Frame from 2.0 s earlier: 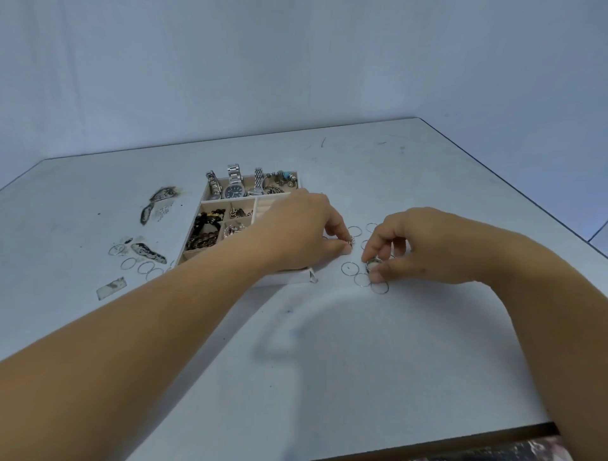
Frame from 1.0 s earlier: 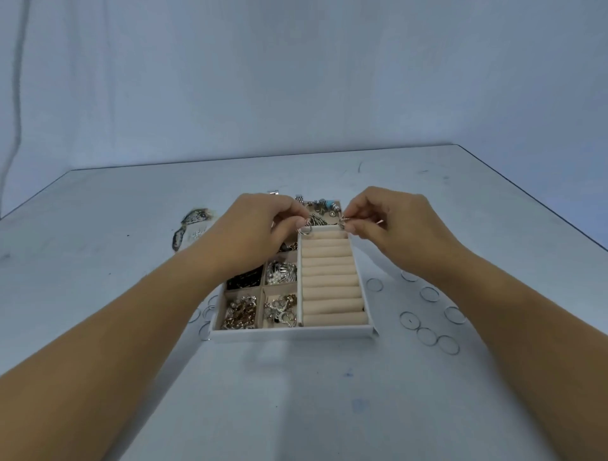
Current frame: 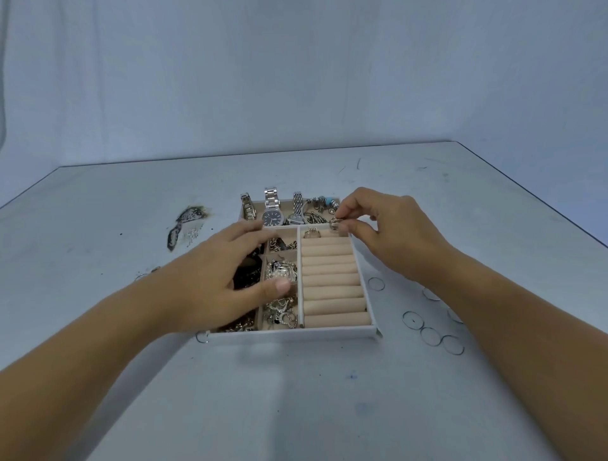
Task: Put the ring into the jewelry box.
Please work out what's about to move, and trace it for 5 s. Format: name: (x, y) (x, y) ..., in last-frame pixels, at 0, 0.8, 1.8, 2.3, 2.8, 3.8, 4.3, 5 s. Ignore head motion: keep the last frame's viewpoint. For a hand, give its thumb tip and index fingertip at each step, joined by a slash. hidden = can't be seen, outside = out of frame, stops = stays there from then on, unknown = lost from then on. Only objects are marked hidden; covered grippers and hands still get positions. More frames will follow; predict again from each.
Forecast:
thin silver ring: (375, 283) (375, 283) (343, 229) (315, 249) (316, 250) (335, 224) (342, 223) (340, 236)
thin silver ring: hidden hidden hidden hidden (155, 292) (219, 240) (316, 237) (314, 245)
left hand: (287, 282)/(284, 224) (289, 298)/(282, 224) (271, 271)/(270, 218) (174, 286)/(169, 281) (164, 293)/(152, 294) (228, 246)/(222, 241) (317, 237)/(316, 236) (297, 292)/(282, 233)
right hand: (338, 222)/(337, 217) (336, 231)/(323, 227) (343, 227)/(340, 224) (321, 247)/(313, 245) (320, 250)/(315, 247) (345, 222)/(336, 218) (347, 221)/(340, 218) (341, 228)/(334, 227)

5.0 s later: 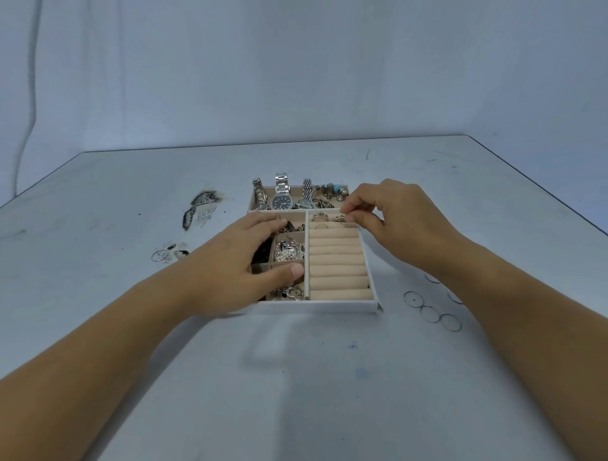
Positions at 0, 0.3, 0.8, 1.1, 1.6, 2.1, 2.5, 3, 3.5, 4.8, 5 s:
thin silver ring: hidden hidden (416, 259) (414, 259) (378, 238) (299, 232) (305, 251) (314, 245) (314, 247) (358, 231) (354, 233)
thin silver ring: hidden hidden hidden hidden hidden hidden hidden hidden (196, 296) (325, 230) (317, 236)
left hand: (303, 266)/(290, 215) (302, 269)/(290, 212) (301, 281)/(287, 219) (301, 276)/(287, 220) (300, 274)/(287, 219) (176, 267)/(184, 245) (200, 279)/(207, 265) (200, 288)/(198, 285) (205, 306)/(204, 289) (326, 228)/(329, 225) (303, 257)/(312, 231)
right hand: (347, 212)/(341, 210) (341, 219)/(338, 220) (401, 232)/(399, 224) (410, 261)/(409, 254) (372, 239)/(381, 232) (298, 229)/(299, 228) (308, 245)/(308, 242) (317, 240)/(315, 238) (317, 240)/(315, 239) (358, 225)/(357, 224) (353, 227)/(351, 224)

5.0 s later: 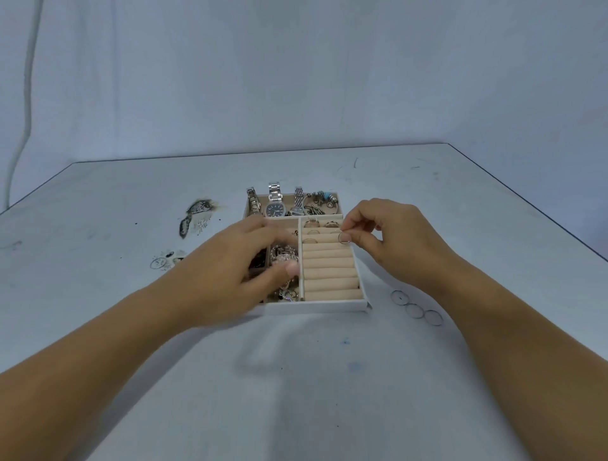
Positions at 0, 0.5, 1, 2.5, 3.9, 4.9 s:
thin silver ring: (344, 238) (326, 238) (329, 241) hidden hidden hidden
thin silver ring: (414, 311) (414, 311) (414, 311) (301, 261) (322, 259) (355, 248)
thin silver ring: (216, 307) (216, 307) (216, 307) (216, 307) (219, 281) (317, 244)
left hand: (298, 261)/(305, 237) (281, 299)/(291, 255) (280, 300)/(291, 256) (206, 320)/(210, 284) (227, 289)/(217, 279) (316, 248)/(320, 236)
right hand: (343, 232)/(341, 229) (325, 233)/(326, 233) (332, 236)/(319, 231) (300, 259)/(303, 260) (324, 256)/(323, 255) (352, 244)/(353, 239)

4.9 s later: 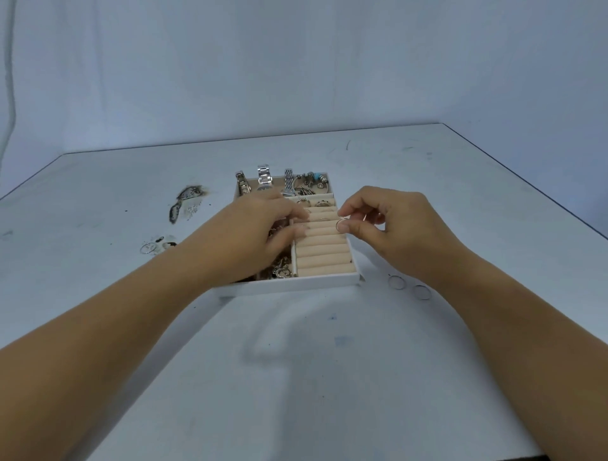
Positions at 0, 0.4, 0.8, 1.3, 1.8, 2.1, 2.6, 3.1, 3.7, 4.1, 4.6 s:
thin silver ring: (342, 225) (322, 217) (321, 227) stops
thin silver ring: (397, 282) (397, 282) (397, 282) (396, 282) (358, 247) (310, 227) (311, 231) (312, 235) (313, 235) (316, 235) (341, 226)
thin silver ring: (207, 271) (207, 271) (207, 271) (207, 271) (207, 271) (207, 271) (207, 271) (200, 267) (201, 260) (207, 246) (292, 224)
left hand: (304, 227)/(308, 215) (277, 255)/(276, 218) (275, 255)/(276, 219) (276, 256)/(276, 222) (275, 255)/(275, 221) (235, 229)/(252, 209) (218, 273)/(223, 257) (213, 281)/(205, 259) (209, 260)/(207, 247) (211, 247)/(207, 249) (289, 219)/(295, 214)
right hand: (340, 222)/(340, 217) (324, 209)/(324, 211) (319, 217)/(315, 219) (381, 299)/(384, 274) (350, 251)/(370, 244) (305, 226)/(309, 221) (307, 228)/(308, 228) (308, 236)/(309, 232) (311, 237)/(311, 236) (314, 234)/(314, 233) (344, 220)/(338, 218)

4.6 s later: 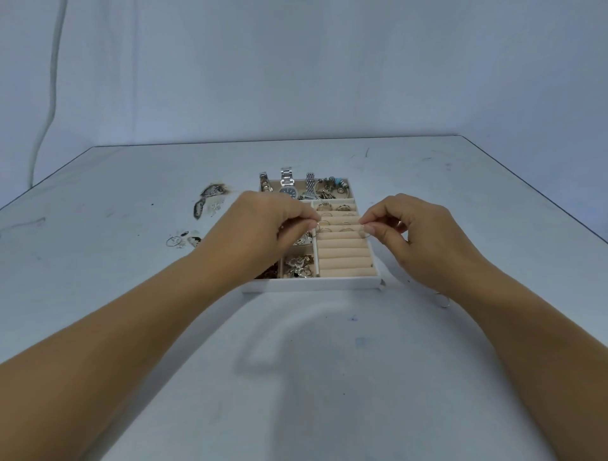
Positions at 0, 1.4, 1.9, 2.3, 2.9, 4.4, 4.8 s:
thin silver ring: (364, 230) (354, 231) (348, 237) stops
thin silver ring: (316, 225) (325, 236) stops
thin silver ring: (442, 300) (442, 300) (442, 300) (441, 299) (383, 240) (355, 232) (359, 227)
thin silver ring: hidden hidden hidden hidden hidden (213, 265) (309, 232)
left hand: (314, 221)/(319, 216) (307, 259)/(313, 225) (307, 256)/(314, 226) (308, 257)/(315, 226) (307, 258)/(314, 227) (228, 271)/(203, 266) (306, 233)/(310, 232)
right hand: (367, 225)/(361, 223) (357, 221)/(350, 222) (358, 226)/(348, 226) (437, 320)/(436, 293) (379, 246)/(389, 238) (353, 227)/(355, 227) (359, 220)/(360, 220)

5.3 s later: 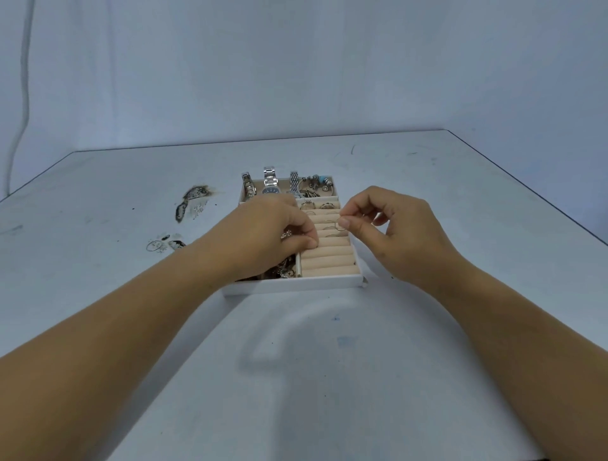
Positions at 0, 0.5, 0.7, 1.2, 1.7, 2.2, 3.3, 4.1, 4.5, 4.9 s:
thin silver ring: (341, 224) (329, 241) (329, 244) stops
thin silver ring: hidden hidden hidden hidden (167, 285) (172, 283) (302, 239) (307, 250) stops
thin silver ring: hidden hidden hidden hidden hidden hidden (410, 235) (341, 239) (333, 250) (332, 252)
left hand: (317, 240)/(317, 240) (282, 255)/(286, 223) (281, 255)/(287, 224) (275, 255)/(281, 219) (179, 264)/(179, 258) (180, 289)/(171, 281) (303, 236)/(304, 232) (310, 242)/(314, 240) (312, 247)/(314, 243) (290, 253)/(296, 215)
right hand: (341, 217)/(341, 217) (329, 237)/(330, 236) (329, 235)/(325, 239) (318, 253)/(313, 217) (326, 254)/(315, 226) (323, 255)/(315, 224) (403, 236)/(418, 241) (342, 233)/(339, 231) (333, 243)/(328, 241) (331, 244)/(324, 245)

